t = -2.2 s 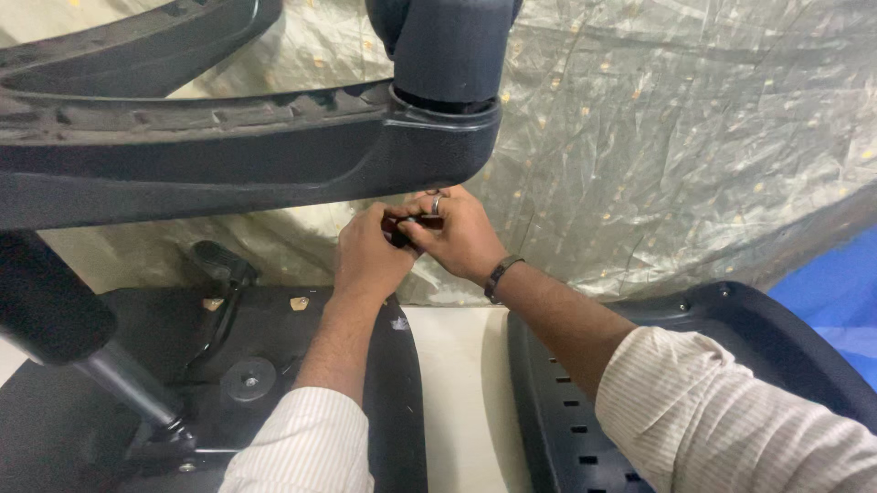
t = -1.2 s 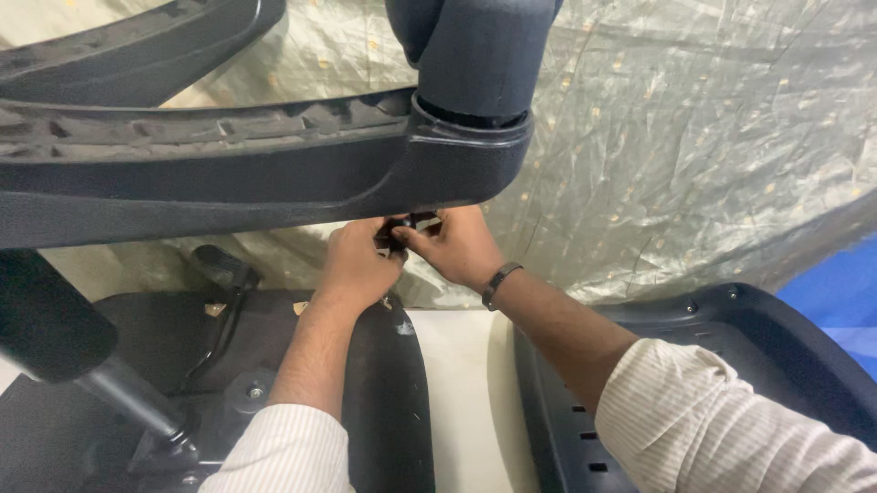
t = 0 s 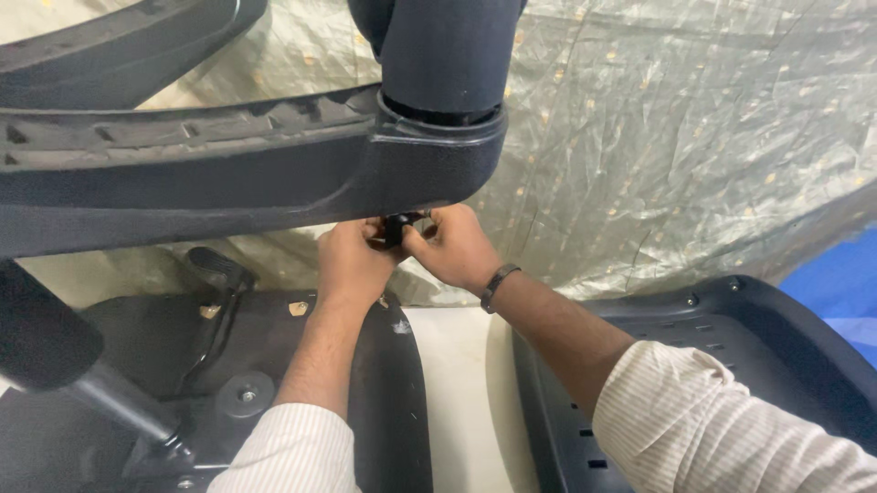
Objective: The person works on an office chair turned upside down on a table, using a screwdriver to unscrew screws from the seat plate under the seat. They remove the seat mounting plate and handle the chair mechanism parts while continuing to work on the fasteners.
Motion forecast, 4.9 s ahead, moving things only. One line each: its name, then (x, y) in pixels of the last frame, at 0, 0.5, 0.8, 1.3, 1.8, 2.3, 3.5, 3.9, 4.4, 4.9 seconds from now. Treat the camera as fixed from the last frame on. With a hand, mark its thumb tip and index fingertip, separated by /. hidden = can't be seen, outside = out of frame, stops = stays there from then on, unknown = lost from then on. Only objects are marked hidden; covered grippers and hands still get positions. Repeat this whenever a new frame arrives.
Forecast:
black-handled screwdriver: (395, 231) (398, 244) (394, 245) (400, 248) (404, 255) (397, 249) (402, 241) stops
left hand: (410, 244)/(394, 231) (370, 262)/(338, 232) (333, 342)/(303, 328) (320, 330)/(287, 322) (323, 326)/(287, 320) (319, 314)/(291, 315) (318, 312)/(287, 315) stops
right hand: (405, 228)/(397, 212) (407, 212)/(406, 198) (405, 217)/(395, 202) (412, 211)/(407, 196) (408, 217)/(416, 212) (392, 203)/(407, 200) (402, 202)/(409, 192) (409, 202)/(411, 191) (404, 200)/(398, 189) (413, 197)/(412, 181)

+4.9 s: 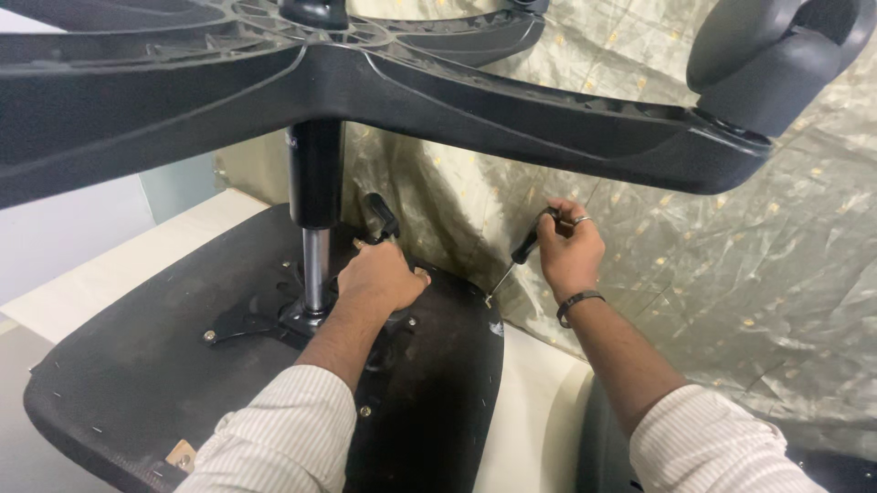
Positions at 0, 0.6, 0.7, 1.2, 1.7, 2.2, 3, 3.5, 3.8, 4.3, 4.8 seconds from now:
left hand: (425, 278)/(397, 272) (428, 289)/(394, 271) (429, 288)/(393, 273) (428, 290)/(391, 274) (427, 287)/(390, 271) (425, 290)/(389, 271) (423, 280)/(377, 261) (425, 282)/(384, 265) (426, 277)/(378, 264) (427, 278)/(381, 267) (430, 281)/(386, 272)
right hand: (546, 218)/(550, 204) (543, 218)/(544, 204) (542, 221)/(543, 208) (536, 217)/(538, 206) (544, 217)/(544, 206) (547, 214)/(545, 205) (534, 215)/(540, 207) (539, 215)/(543, 196) (542, 215)/(544, 197) (527, 210)/(530, 200) (543, 208)/(546, 204)

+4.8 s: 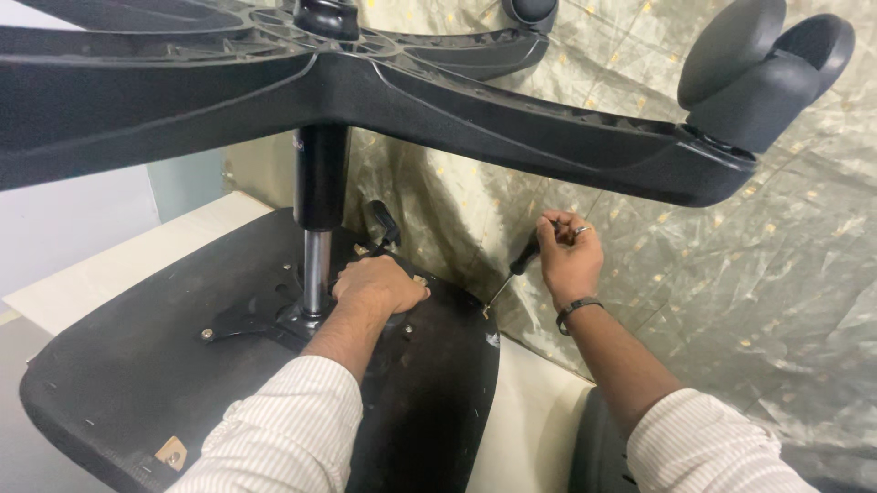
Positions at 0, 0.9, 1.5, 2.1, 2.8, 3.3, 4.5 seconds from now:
left hand: (428, 289)/(385, 279) (426, 293)/(382, 274) (425, 291)/(379, 265) (418, 290)/(383, 275) (404, 294)/(384, 279) stops
right hand: (543, 222)/(546, 218) (536, 229)/(544, 213) (533, 224)/(534, 213) (535, 225)/(541, 219) (521, 219)/(526, 214) (542, 223)/(543, 213) (550, 231)/(548, 216)

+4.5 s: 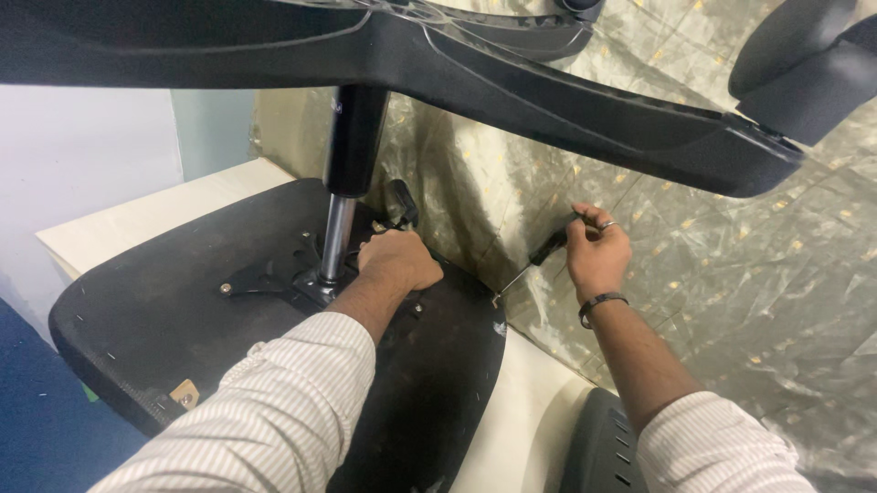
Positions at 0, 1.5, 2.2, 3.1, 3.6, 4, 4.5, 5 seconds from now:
black-handled screwdriver: (541, 253) (539, 253) (533, 252) (537, 249) (527, 247) (523, 247) (540, 251) (538, 252)
left hand: (422, 269)/(405, 255) (426, 268)/(408, 251) (428, 274)/(402, 260) (454, 278)/(400, 245) (453, 290)/(407, 252) (450, 296)/(405, 248) (448, 290)/(408, 251) (428, 279)/(406, 248)
right hand: (576, 223)/(576, 208) (575, 217)/(576, 207) (560, 209)/(565, 203) (564, 203)/(567, 202) (550, 203)/(548, 202) (537, 197)/(540, 196) (567, 207)/(574, 197) (559, 209)/(568, 209)

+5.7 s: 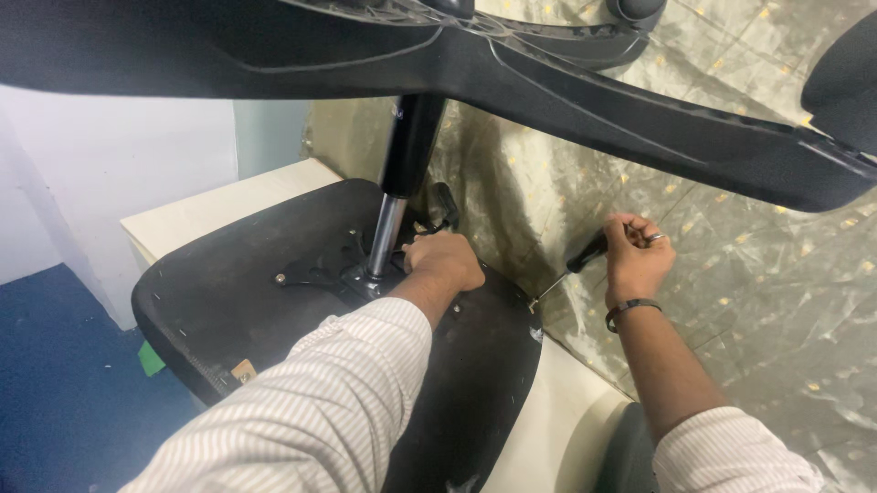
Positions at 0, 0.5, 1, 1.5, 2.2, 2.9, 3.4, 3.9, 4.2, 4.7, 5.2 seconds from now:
black-handled screwdriver: (578, 262) (574, 258) (580, 258) (578, 261) (578, 260) (576, 257) (580, 257) (581, 255) (585, 245) (581, 244) (580, 251)
left hand: (459, 273)/(442, 247) (487, 287)/(446, 255) (476, 286)/(444, 248) (459, 280)/(444, 257) (462, 276)/(448, 256) (461, 276)/(450, 254) (470, 273)/(455, 260) (584, 246)/(583, 219) (601, 251)/(598, 223) (582, 250)/(589, 227) (588, 263)/(586, 234)
right hand: (612, 217)/(614, 216) (605, 219)/(603, 206) (613, 220)/(613, 207) (618, 225)/(617, 211) (616, 222)/(611, 211) (596, 223)/(606, 216) (602, 219)/(614, 212) (611, 225)/(618, 217) (612, 225)/(610, 203) (604, 226)/(605, 202) (592, 233)/(597, 212)

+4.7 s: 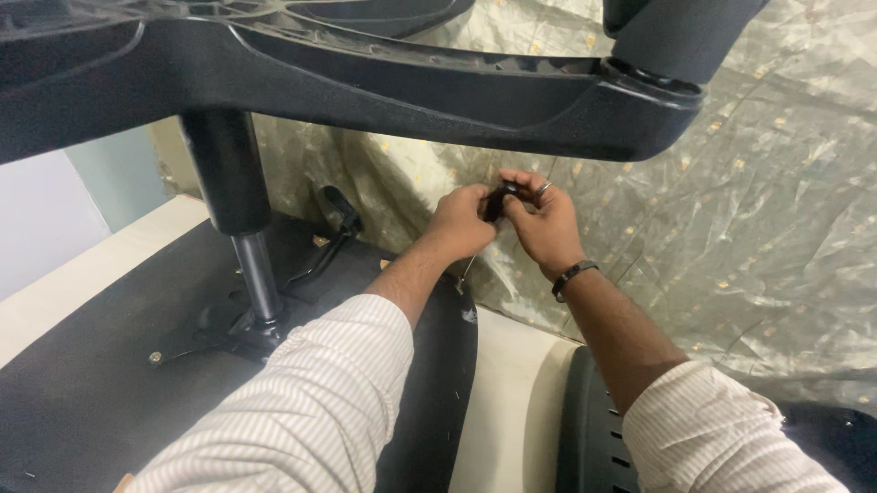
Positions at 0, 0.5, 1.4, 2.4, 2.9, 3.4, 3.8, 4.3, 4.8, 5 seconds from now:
black-handled screwdriver: (491, 222) (490, 229) (488, 229) (488, 226) (486, 226) (492, 227) (494, 237) (506, 259) (574, 303) (609, 330)
left hand: (494, 226)/(495, 201) (502, 239)/(493, 210) (494, 242)/(480, 225) (496, 244)/(481, 227) (494, 241)/(479, 224) (489, 240)/(484, 221) (472, 263)/(475, 236) (445, 288)/(450, 278) (457, 284)/(438, 280) (453, 274)/(439, 279)
right hand: (507, 198)/(501, 173) (496, 209)/(496, 185) (493, 213)/(491, 189) (496, 210)/(494, 189) (500, 207)/(491, 186) (509, 205)/(497, 183) (518, 208)/(507, 181) (544, 240)/(539, 216) (613, 282)/(616, 257) (643, 294)/(644, 268)

